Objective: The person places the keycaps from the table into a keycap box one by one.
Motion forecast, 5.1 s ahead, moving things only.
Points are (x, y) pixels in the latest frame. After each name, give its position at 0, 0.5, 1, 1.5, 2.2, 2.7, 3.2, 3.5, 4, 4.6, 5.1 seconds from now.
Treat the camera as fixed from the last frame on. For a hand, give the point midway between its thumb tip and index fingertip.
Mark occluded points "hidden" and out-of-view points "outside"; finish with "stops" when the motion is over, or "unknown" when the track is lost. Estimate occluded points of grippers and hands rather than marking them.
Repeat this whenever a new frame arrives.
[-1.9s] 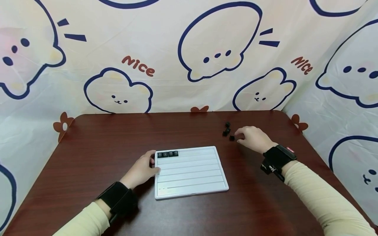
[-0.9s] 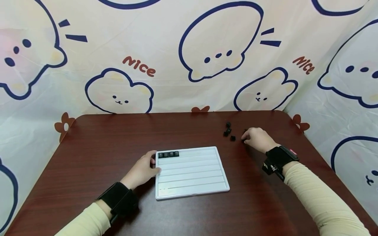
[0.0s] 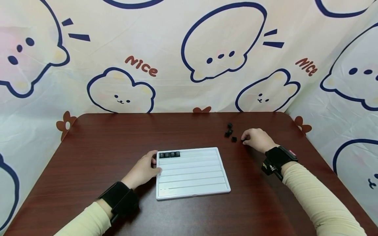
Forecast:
black keycap: (244, 141) (245, 139) (246, 139) (246, 140) (243, 142) (234, 145) (225, 145) (218, 146) (209, 147) (201, 148) (194, 148)
right hand: (250, 142) (250, 139) (252, 139) (251, 141) (248, 144) (240, 146) (230, 146) (223, 148) (215, 148) (206, 150) (199, 150)

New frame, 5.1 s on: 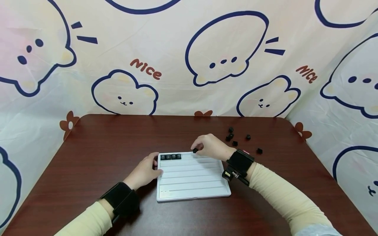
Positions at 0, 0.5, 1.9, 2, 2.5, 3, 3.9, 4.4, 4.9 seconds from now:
black keycap: (196, 150) (190, 152) (183, 156) stops
right hand: (200, 152) (194, 155) (190, 158) (190, 158) (191, 158) (191, 157) (207, 151) (225, 142) (235, 137)

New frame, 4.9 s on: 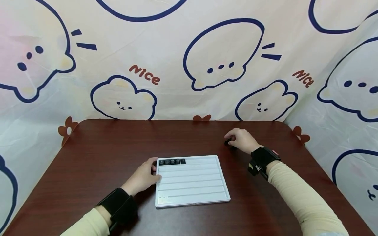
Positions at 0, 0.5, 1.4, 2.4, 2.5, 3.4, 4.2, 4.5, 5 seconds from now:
black keycap: (230, 139) (230, 140) (229, 138) (228, 140) (227, 141) (218, 147) (209, 150) (204, 152) (196, 156)
right hand: (234, 141) (236, 140) (234, 139) (233, 141) (233, 142) (223, 148) (213, 152) (209, 155) (201, 159)

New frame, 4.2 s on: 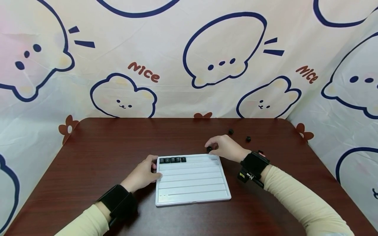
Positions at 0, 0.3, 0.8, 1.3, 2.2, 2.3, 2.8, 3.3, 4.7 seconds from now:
black keycap: (210, 149) (204, 151) (197, 155) (191, 157) stops
right hand: (214, 151) (209, 153) (201, 158) (196, 160) (194, 161) (194, 161) (194, 161) (193, 161) (206, 153)

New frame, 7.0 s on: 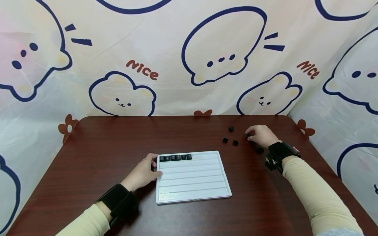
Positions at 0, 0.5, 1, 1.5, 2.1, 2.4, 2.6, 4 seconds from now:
black keycap: (248, 136) (246, 138) (245, 140) (244, 140) (243, 140) (240, 141) (237, 140) (217, 146)
right hand: (253, 136) (251, 139) (250, 140) (249, 142) (247, 141) (245, 142) (242, 142) (223, 148)

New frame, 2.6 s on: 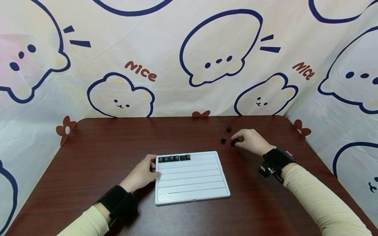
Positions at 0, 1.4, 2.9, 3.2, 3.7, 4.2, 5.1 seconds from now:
black keycap: (235, 140) (215, 146) (208, 147) (204, 148) (201, 150) (196, 152) (193, 156)
right hand: (240, 142) (221, 148) (213, 148) (210, 150) (207, 153) (202, 155) (199, 158)

